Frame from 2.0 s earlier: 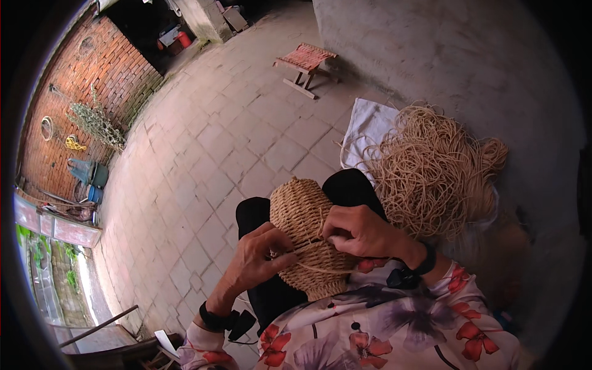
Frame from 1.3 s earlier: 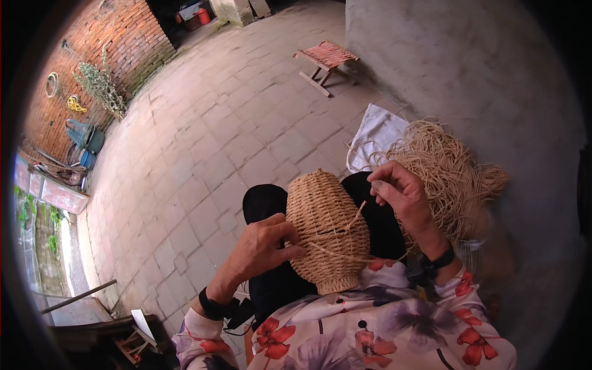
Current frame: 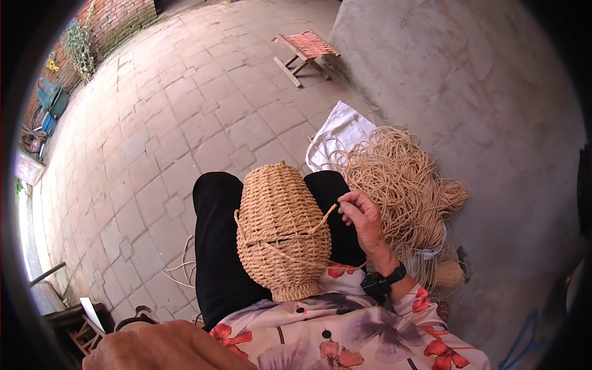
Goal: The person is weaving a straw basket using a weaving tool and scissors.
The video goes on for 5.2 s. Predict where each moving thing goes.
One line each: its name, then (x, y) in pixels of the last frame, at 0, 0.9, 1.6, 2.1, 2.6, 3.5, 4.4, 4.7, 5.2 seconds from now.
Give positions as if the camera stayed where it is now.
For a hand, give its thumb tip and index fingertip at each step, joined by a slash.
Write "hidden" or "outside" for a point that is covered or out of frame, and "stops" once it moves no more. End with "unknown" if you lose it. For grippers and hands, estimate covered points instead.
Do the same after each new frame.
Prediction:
woven straw basket: (282, 231) (276, 232) (288, 235) (295, 230) (294, 228) (289, 228) stops
working strand of straw cord: (310, 231) (284, 246) (279, 234) (313, 235) (316, 233) (303, 237) (301, 234) (307, 235) (292, 237)
left hand: outside (163, 347)/(163, 330) (268, 232)/(268, 224) (281, 245)/(281, 238) (279, 248)/(284, 239) (282, 246)/(288, 239) (284, 239)/(288, 234) (284, 241)/(284, 235) (243, 247)/(250, 242)
right hand: (346, 203)/(343, 201) (277, 235)/(279, 226) (279, 230)/(281, 220) (331, 236)/(333, 233) (334, 234)/(340, 233) (317, 239)/(321, 238) (312, 243)/(305, 227) (334, 222)/(331, 209) (320, 225)/(322, 220)

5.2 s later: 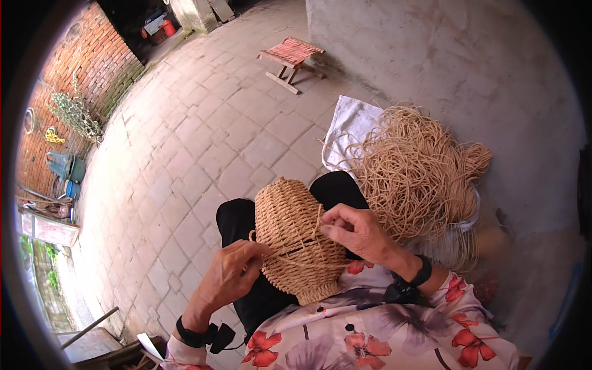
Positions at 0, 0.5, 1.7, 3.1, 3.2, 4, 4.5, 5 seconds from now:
woven straw basket: (297, 240) (297, 240) (290, 245) (263, 252) (260, 252) (248, 259) (252, 256) (259, 253)
working strand of straw cord: (301, 245) (301, 244) (294, 246) (294, 222) (292, 223) (277, 253) (282, 258) (286, 251)
left hand: (259, 263)/(263, 257) (268, 269)/(264, 265) (281, 255)/(280, 247) (219, 256)/(220, 258) (219, 259)/(218, 258) (209, 270)/(207, 256) (216, 271)/(216, 253) (222, 270)/(225, 249)
right hand: (326, 229)/(328, 223) (332, 210)/(336, 216) (303, 242)/(307, 237) (391, 257)/(393, 262) (386, 263)/(388, 266) (372, 238)/(372, 235) (356, 264)/(357, 260) (359, 261)/(360, 258)

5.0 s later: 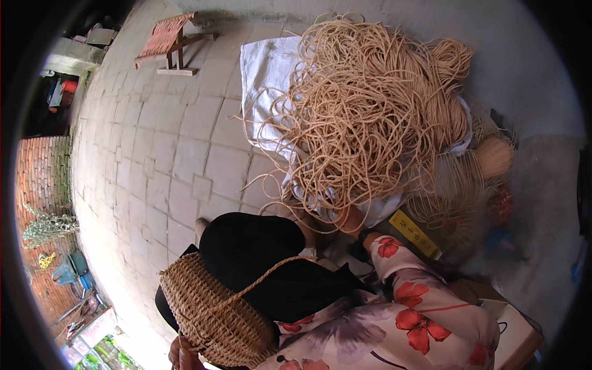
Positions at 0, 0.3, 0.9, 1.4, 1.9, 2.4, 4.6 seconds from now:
woven straw basket: (214, 313) (218, 315) (219, 332) (218, 332) (216, 334) (209, 352) (206, 347)
dark metal scissors: hidden hidden (378, 273) outside outside outside (184, 360)
working strand of straw cord: (239, 294) (238, 278) (208, 303) (216, 308) (229, 313) (228, 343) (217, 354)
left hand: (193, 347)/(182, 334) (185, 339)/(192, 337) (193, 339)/(207, 335) (204, 345)/(213, 338) (204, 349)/(213, 339) (220, 355)/(234, 343) (211, 346)/(202, 344)
right hand: (342, 225)/(342, 220) (370, 222)/(371, 219) (402, 269)/(396, 258) outside/(281, 349) (219, 368)/(237, 355) outside/(248, 352) (219, 358)/(213, 354)

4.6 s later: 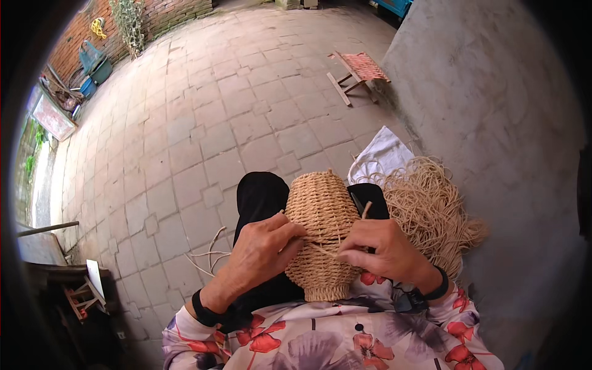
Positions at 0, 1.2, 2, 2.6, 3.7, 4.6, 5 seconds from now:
working strand of straw cord: (324, 250) (304, 232) (309, 239) (321, 245) (329, 248) (325, 245) (324, 248)
left hand: (299, 245)/(303, 235) (295, 230)/(292, 228) (308, 234)/(300, 233) (299, 237)/(292, 237) (296, 229)/(291, 231) (289, 231)/(288, 239) (317, 244)/(317, 236)
right hand: (346, 248)/(348, 240) (314, 235)/(318, 231) (314, 236)/(316, 231) (330, 212)/(332, 212) (323, 244)/(323, 239) (329, 223)/(343, 223) (310, 226)/(332, 230)

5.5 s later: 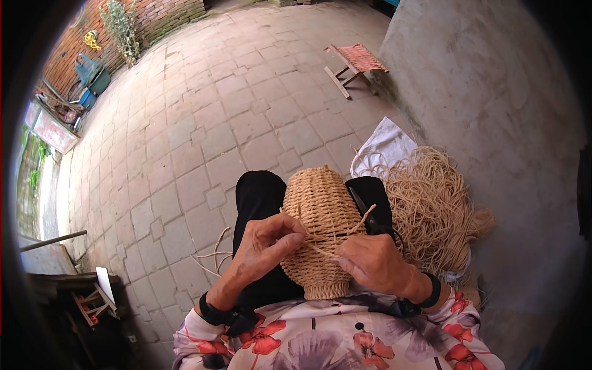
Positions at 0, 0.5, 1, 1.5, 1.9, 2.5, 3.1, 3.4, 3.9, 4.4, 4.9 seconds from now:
working strand of straw cord: (322, 251) (323, 250) (328, 255) (324, 249) (307, 242) (310, 245) (308, 237) (298, 237) (305, 237) (310, 242) (320, 247)
left hand: (300, 235)/(301, 235) (255, 218)/(255, 208) (298, 249)/(301, 244) (288, 243)/(294, 237) (290, 246)/(296, 240) (301, 246)/(302, 239) (298, 239)/(301, 231) (280, 213)/(282, 206) (303, 240)/(306, 234) (303, 248)/(302, 239) (302, 247)/(305, 241)
right hand: (332, 264)/(344, 256) (337, 261)/(352, 263) (374, 319)/(366, 299) (334, 235)/(338, 230) (317, 243)/(319, 236) (319, 242)/(324, 240) (316, 241)/(316, 234) (318, 240)/(320, 236) (317, 242)/(320, 238) (319, 250)/(321, 241) (331, 256)/(337, 252)

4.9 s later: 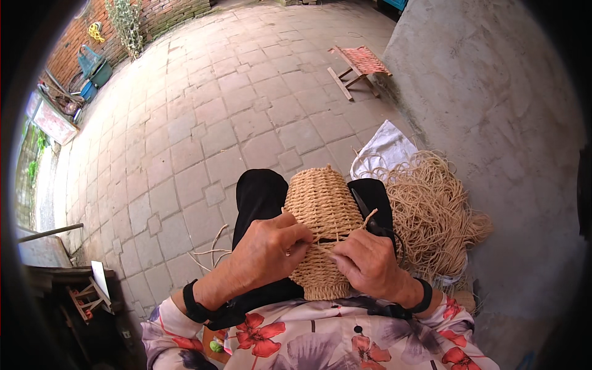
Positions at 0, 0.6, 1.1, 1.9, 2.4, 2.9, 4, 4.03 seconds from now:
working strand of straw cord: (322, 248) (324, 246) (325, 248) (313, 232) (310, 235) (310, 238) (316, 243) (316, 244)
left hand: (304, 247)/(307, 241) (296, 251)/(301, 245) (296, 244)/(303, 238) (298, 241)/(300, 238) (296, 238)/(299, 233) (296, 237)/(304, 233) (297, 243)/(298, 241) (297, 243)/(299, 241)
right hand: (333, 257)/(340, 253) (343, 251)/(349, 247) (341, 258)/(348, 255) (321, 231)/(321, 224) (318, 232)/(318, 225) (314, 258)/(333, 243) (347, 254)/(351, 255) (342, 258)/(346, 259)

